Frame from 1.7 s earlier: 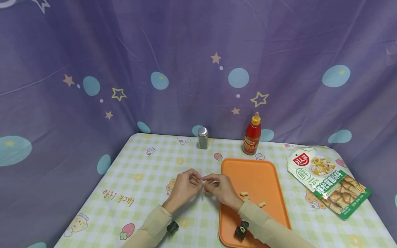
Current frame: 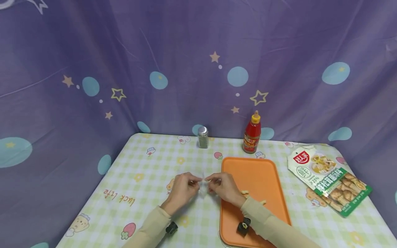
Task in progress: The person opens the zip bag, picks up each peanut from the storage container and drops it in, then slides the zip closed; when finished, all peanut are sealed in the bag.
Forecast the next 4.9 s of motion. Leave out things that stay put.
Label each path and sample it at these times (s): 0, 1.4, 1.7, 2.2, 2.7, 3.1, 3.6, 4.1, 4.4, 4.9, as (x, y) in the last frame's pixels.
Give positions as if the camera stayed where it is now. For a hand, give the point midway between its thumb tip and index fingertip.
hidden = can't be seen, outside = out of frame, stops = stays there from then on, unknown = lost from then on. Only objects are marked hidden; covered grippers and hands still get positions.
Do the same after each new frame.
left hand: (194, 182) (193, 179) (201, 177) (206, 179) (207, 180) (206, 180) (204, 181) (206, 182) (205, 181) (202, 180)

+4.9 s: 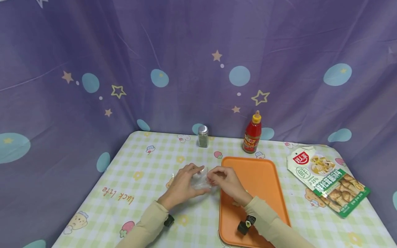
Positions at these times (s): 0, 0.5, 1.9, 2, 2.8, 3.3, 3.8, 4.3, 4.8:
peanut in shell: (262, 202) (262, 202) (262, 202) (262, 202) (262, 202) (260, 202) (259, 201) (249, 190) (227, 179)
right hand: (203, 175) (204, 173) (212, 173) (216, 174) (249, 188) (253, 200) (253, 202) (243, 192) (222, 181)

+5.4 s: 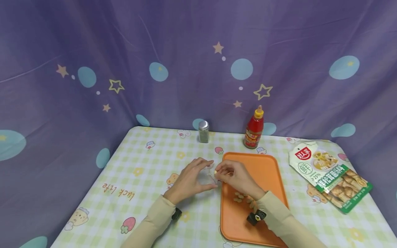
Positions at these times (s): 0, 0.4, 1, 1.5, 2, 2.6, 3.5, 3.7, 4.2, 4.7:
peanut in shell: (245, 188) (245, 188) (245, 188) (245, 188) (244, 184) (241, 180) (216, 172) (213, 172) hidden hidden
right hand: (211, 173) (211, 172) (234, 177) (240, 185) (239, 185) (236, 181) (210, 173) (208, 174) (212, 171) (220, 176)

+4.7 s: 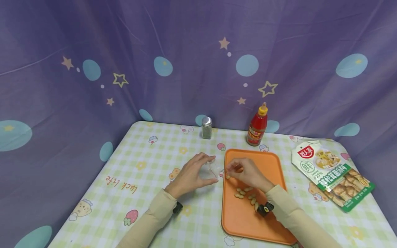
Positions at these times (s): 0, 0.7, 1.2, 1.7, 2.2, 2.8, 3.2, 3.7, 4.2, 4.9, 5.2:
peanut in shell: (228, 177) (228, 178) (228, 179) (225, 172) (219, 168) (214, 169) hidden hidden hidden hidden hidden
right hand: (222, 172) (222, 179) (222, 181) (220, 174) (213, 169) (210, 170) (217, 170) (234, 180) (240, 187) (245, 186) (245, 186)

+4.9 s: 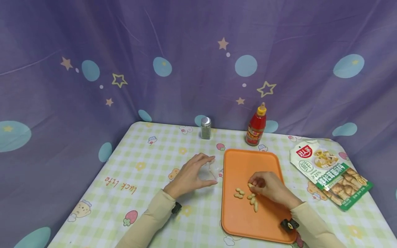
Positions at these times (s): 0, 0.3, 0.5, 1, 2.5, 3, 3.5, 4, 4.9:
peanut in shell: (251, 185) (250, 185) (247, 182) (233, 171) (216, 166) hidden hidden hidden hidden
right hand: (245, 186) (245, 185) (242, 183) (227, 173) (211, 168) (223, 171) (235, 182) (234, 189) (235, 185)

